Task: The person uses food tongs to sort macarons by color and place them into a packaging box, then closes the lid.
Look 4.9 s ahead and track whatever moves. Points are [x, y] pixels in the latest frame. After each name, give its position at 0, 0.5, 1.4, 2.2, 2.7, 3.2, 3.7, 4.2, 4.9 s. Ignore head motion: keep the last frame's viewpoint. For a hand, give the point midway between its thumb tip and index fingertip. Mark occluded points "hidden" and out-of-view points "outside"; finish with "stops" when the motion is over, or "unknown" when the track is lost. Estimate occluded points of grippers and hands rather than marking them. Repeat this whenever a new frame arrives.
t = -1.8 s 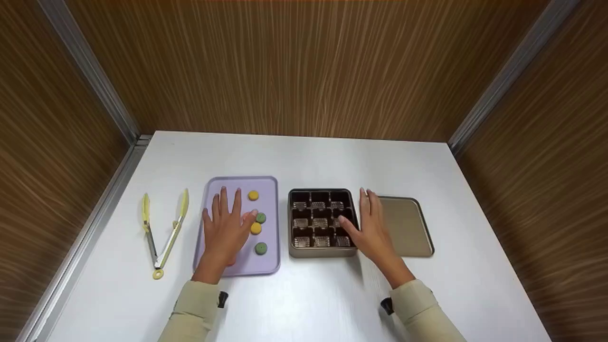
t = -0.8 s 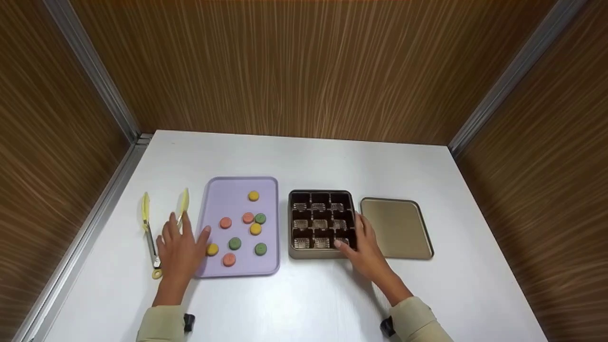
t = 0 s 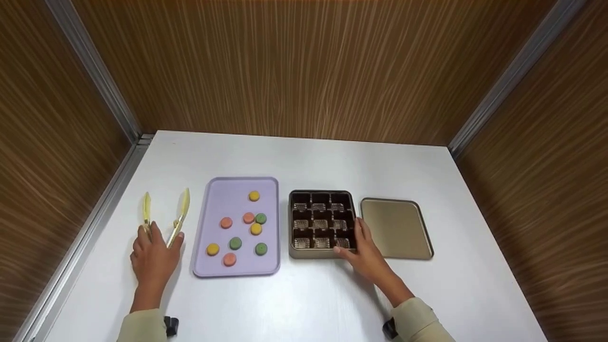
yellow-tipped metal tongs: [162, 226] [162, 226] [162, 229] [159, 229] [155, 230] [155, 231] [155, 232] [160, 231] [183, 238]
left hand: [171, 226] [168, 230] [166, 240] [158, 237] [157, 237] [155, 238] [157, 237] [162, 238] [182, 245]

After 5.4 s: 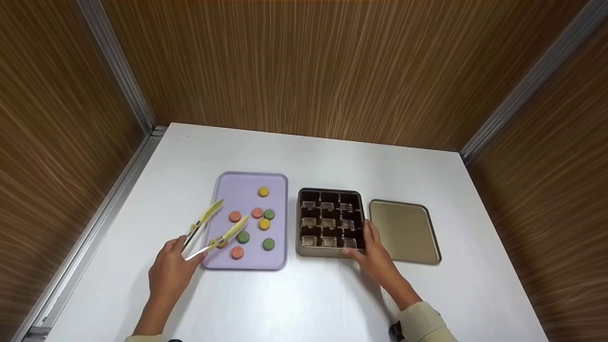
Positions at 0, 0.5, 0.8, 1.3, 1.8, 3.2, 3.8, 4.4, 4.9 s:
yellow-tipped metal tongs: [205, 237] [207, 238] [209, 239] [209, 239] [211, 239] [221, 236] [238, 239] [262, 241] [273, 246]
pink macaron: [235, 217] [235, 217] [235, 217] [236, 217] [235, 218] [250, 215] [269, 219] [296, 226] [307, 232]
left hand: [200, 242] [202, 244] [202, 244] [203, 244] [205, 244] [217, 241] [237, 243] [258, 245] [269, 249]

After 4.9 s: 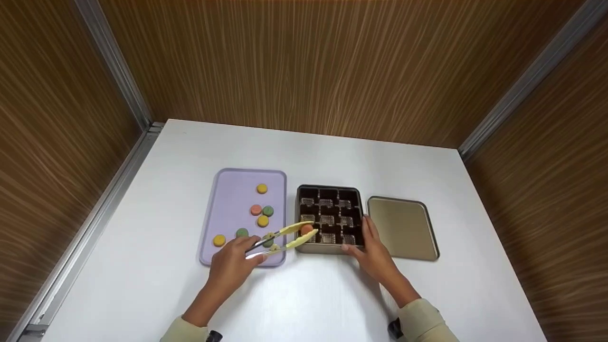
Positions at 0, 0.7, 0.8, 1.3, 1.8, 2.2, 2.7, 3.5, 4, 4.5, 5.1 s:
yellow-tipped metal tongs: [272, 242] [273, 242] [272, 241] [257, 237] [235, 229] [223, 227] [223, 227] [224, 226] [224, 226] [223, 226] [230, 224]
left hand: [268, 246] [269, 245] [268, 244] [253, 240] [230, 233] [220, 231] [219, 231] [218, 230] [219, 232] [219, 230] [226, 229]

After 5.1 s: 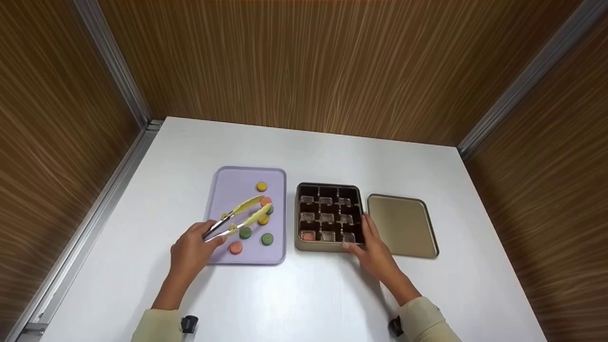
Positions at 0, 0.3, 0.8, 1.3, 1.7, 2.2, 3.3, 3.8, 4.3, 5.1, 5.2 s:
yellow-tipped metal tongs: [230, 222] [238, 222] [253, 221] [268, 223] [271, 224] [271, 223] [244, 233] [237, 238] [223, 258] [206, 268] [206, 268]
pink macaron: [265, 200] [273, 201] [290, 203] [307, 207] [309, 210] hidden [309, 217] stops
left hand: [225, 227] [233, 226] [248, 225] [264, 226] [267, 226] [267, 225] [242, 237] [234, 242] [219, 259] [203, 274] [202, 274]

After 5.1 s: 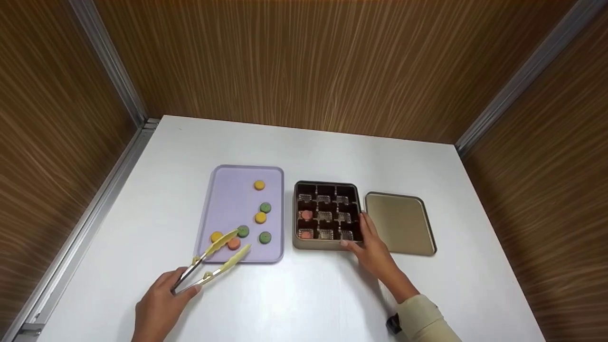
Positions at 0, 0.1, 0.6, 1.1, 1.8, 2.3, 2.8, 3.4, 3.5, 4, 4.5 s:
yellow-tipped metal tongs: [203, 267] [203, 267] [202, 267] [202, 267] [206, 263] [212, 254] [222, 241] [238, 224] [241, 221] [262, 207] [275, 201]
pink macaron: [234, 244] [234, 244] [235, 245] [235, 246] [239, 242] [245, 233] [256, 221] [269, 207] [272, 205] [293, 194] [304, 189]
left hand: [200, 273] [200, 273] [198, 273] [198, 272] [203, 268] [209, 257] [218, 244] [233, 228] [237, 224] [258, 211] [272, 204]

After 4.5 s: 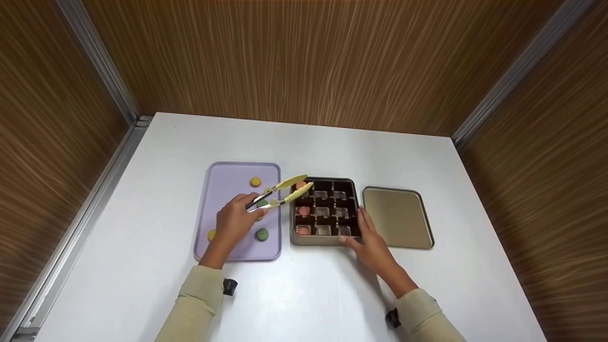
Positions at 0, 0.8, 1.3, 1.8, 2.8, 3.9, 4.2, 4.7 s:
yellow-tipped metal tongs: [272, 198] [272, 196] [257, 199] [238, 215] [210, 249] [211, 252] [211, 251] [215, 246]
left hand: [269, 201] [270, 200] [254, 204] [233, 222] [205, 254] [205, 257] [206, 256] [209, 251]

